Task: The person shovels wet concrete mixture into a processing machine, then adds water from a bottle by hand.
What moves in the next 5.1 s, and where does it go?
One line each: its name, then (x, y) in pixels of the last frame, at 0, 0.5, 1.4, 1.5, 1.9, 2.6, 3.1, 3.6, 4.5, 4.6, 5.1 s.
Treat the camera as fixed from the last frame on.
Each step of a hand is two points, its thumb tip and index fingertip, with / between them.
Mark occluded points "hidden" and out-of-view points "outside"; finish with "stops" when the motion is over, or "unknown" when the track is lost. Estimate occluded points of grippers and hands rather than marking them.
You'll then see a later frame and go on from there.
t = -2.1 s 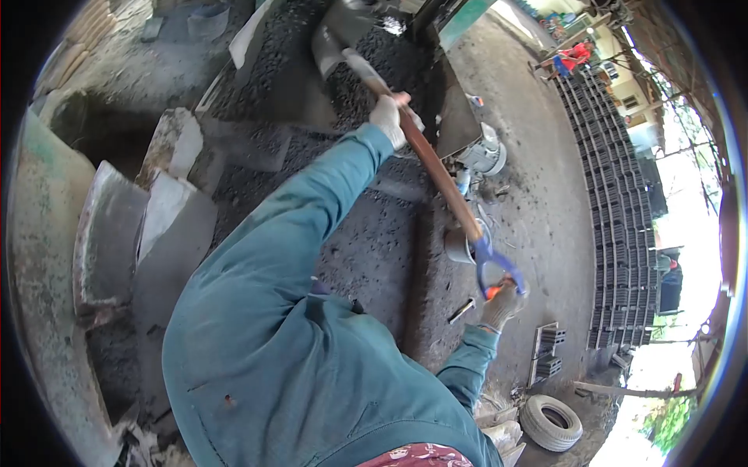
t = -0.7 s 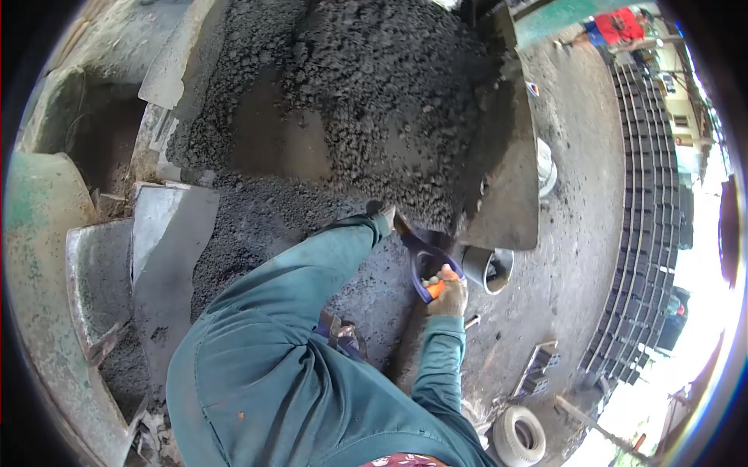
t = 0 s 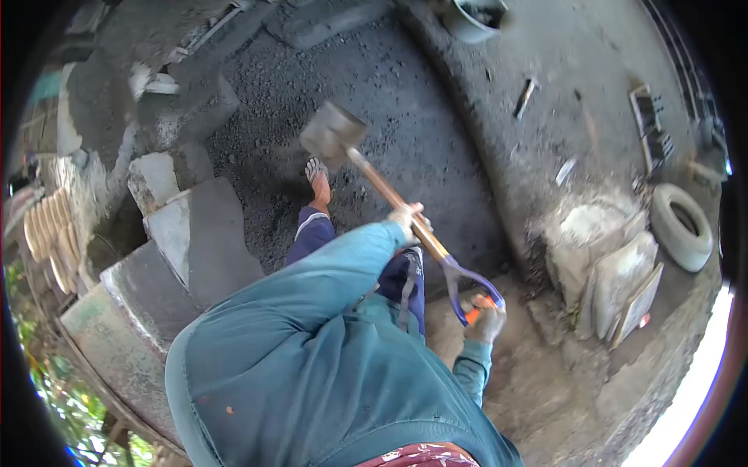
shovel with wooden shaft and blue D-handle: (393, 197) (395, 195) (305, 108) (311, 111) (359, 178) (360, 189) (341, 200) (253, 141) (335, 194) (347, 211) (306, 197)
left hand: (421, 205)/(418, 207) (416, 210)/(414, 215) (319, 134)/(325, 146) (316, 127)/(330, 139) (373, 183)/(371, 183) (414, 235)/(413, 235) (357, 204)/(356, 211) (258, 170)/(263, 183) (350, 194)/(348, 196) (362, 213)/(361, 215) (333, 223)/(336, 228)
right hand: (481, 297)/(488, 290) (451, 283)/(453, 281) (339, 158)/(344, 155) (348, 171)/(352, 168) (411, 267)/(413, 267) (464, 313)/(466, 309) (385, 292)/(392, 289) (257, 202)/(265, 193) (387, 278)/(391, 278) (402, 303)/(406, 300) (451, 286)/(450, 282)

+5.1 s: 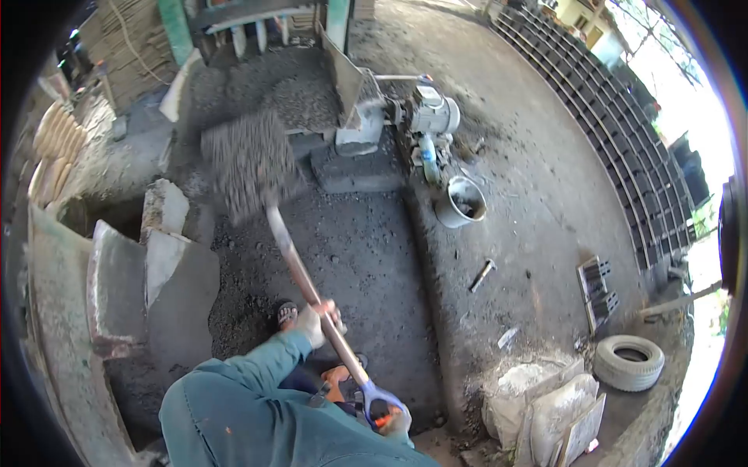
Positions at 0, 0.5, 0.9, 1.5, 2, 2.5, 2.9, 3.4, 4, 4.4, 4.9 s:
shovel with wooden shaft and blue D-handle: (307, 287) (296, 350) (259, 350) (312, 386) (316, 416) (241, 409) (176, 412) (167, 422) (211, 414) (304, 392) (338, 278)
left hand: (329, 303)/(329, 308) (284, 335)/(285, 339) (252, 343)/(254, 347) (305, 388)/(310, 387) (301, 400)/(305, 400) (220, 405)/(231, 388) (157, 405)/(169, 395) (146, 409)/(157, 403) (188, 396)/(191, 397) (285, 382)/(286, 381) (322, 249)/(320, 257)
right hand: (392, 403)/(392, 400) (388, 349)/(393, 344) (301, 311)/(302, 295) (285, 323)/(280, 318) (323, 363)/(308, 348) (377, 348)/(391, 351) (241, 391)/(252, 394) (230, 414)/(233, 416) (314, 397)/(314, 395) (424, 359)/(426, 356) (488, 330)/(481, 330)

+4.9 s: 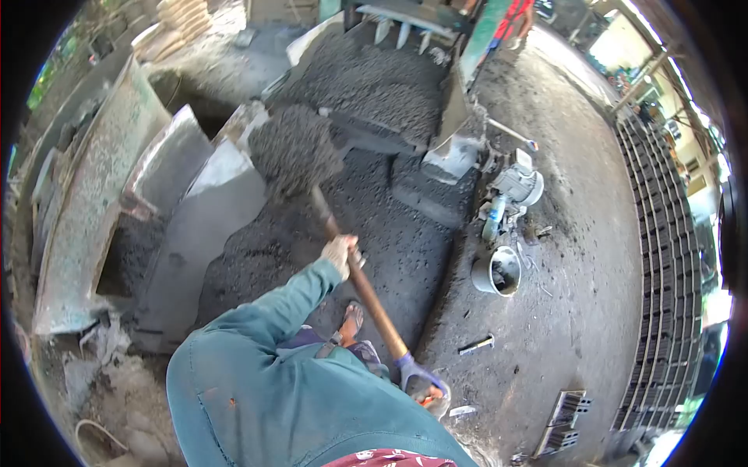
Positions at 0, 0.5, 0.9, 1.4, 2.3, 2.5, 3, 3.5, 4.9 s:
shovel with wooden shaft and blue D-handle: (352, 269) (415, 155) (304, 228) (265, 353) (301, 338) (310, 345) (329, 369) (468, 184) (364, 204)
left hand: (354, 238)/(348, 243) (427, 146)/(421, 150) (286, 195)/(288, 208) (237, 341)/(245, 347) (301, 327)/(300, 328) (306, 334)/(306, 334) (335, 362)/(336, 366) (479, 159)/(470, 167) (372, 200)/(366, 199)
right hand: (442, 388)/(437, 385) (412, 283)/(413, 279) (419, 319)/(423, 312) (384, 341)/(385, 338) (350, 364)/(353, 361) (366, 370)/(369, 369) (418, 423)/(421, 421) (498, 340)/(506, 344) (366, 406)/(368, 404)

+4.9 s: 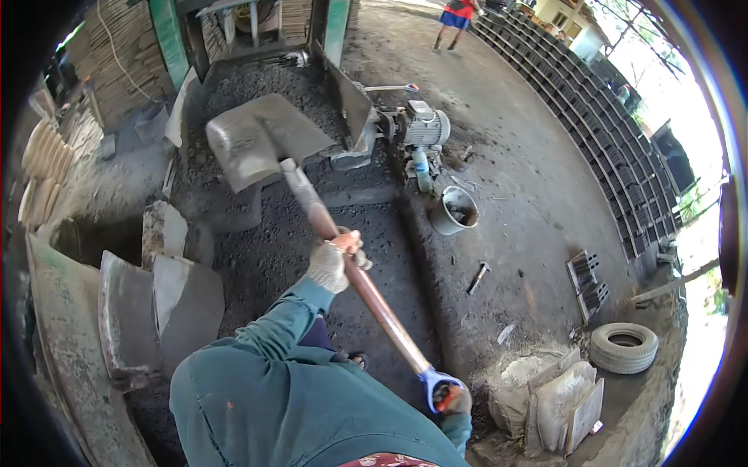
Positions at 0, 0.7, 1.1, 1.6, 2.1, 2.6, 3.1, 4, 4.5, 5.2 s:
shovel with wooden shaft and blue D-handle: (334, 237) (278, 134) (307, 146) (386, 242) (322, 150) (367, 137) (335, 172) (297, 133) (314, 342) outside
left hand: (355, 233)/(349, 236) (281, 110)/(278, 117) (309, 118)/(305, 124) (401, 229)/(394, 233) (319, 120)/(316, 121) (342, 101)/(356, 114) (309, 157)/(369, 168) (288, 108)/(289, 116) (290, 341)/(295, 344) (260, 456)/(269, 453)
right hand: (447, 386)/(447, 384) (372, 254)/(372, 241) (452, 297)/(458, 285) (498, 392)/(499, 382) (410, 263)/(414, 257) (571, 305)/(604, 273) unknown

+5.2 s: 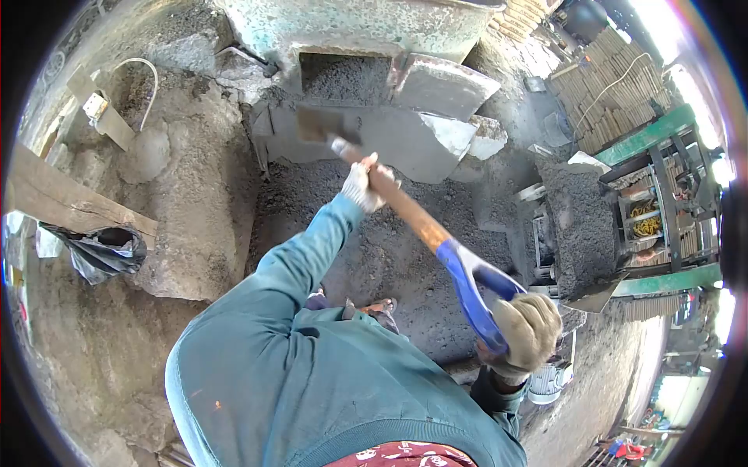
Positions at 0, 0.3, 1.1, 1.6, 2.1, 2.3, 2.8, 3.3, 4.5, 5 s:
shovel with wooden shaft and blue D-handle: (386, 187) (364, 160) (377, 166) (361, 70) (354, 111) (355, 123) (366, 177) (389, 295) (480, 241) (395, 282)
left hand: (374, 155)/(374, 166) (376, 150)/(380, 164) (391, 180)/(390, 187) (375, 82)/(378, 93) (365, 132)/(364, 137) (366, 141)/(365, 146) (368, 154)/(367, 161) (397, 272)/(398, 276) (498, 220)/(491, 225) (403, 268)/(400, 271)
right hand: (475, 324)/(499, 297) (396, 258)/(393, 241) (381, 245)/(382, 235) (367, 120)/(367, 109) (374, 167)/(378, 165) (379, 184)/(385, 176) (410, 278)/(412, 276) (396, 407)/(396, 406) (467, 368)/(470, 365) (420, 379)/(423, 377)

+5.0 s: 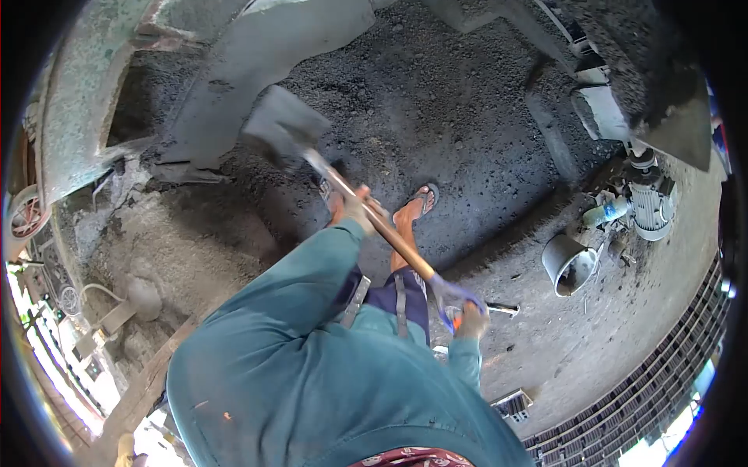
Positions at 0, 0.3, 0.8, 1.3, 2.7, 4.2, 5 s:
shovel with wooden shaft and blue D-handle: (368, 212) (432, 246) (363, 187) (379, 214) (107, 259) (309, 215) (359, 279)
left hand: (366, 188)/(364, 196) (443, 233)/(439, 240) (364, 168)/(362, 171) (392, 205)/(388, 206) (110, 210)/(114, 208) (315, 199)/(314, 199) (371, 274)/(372, 278)
right hand: (469, 303)/(472, 299) (485, 357)/(488, 353) (424, 258)/(426, 260) (424, 329)/(425, 328) (88, 296)/(78, 298) (348, 266)/(352, 263) (401, 367)/(401, 368)

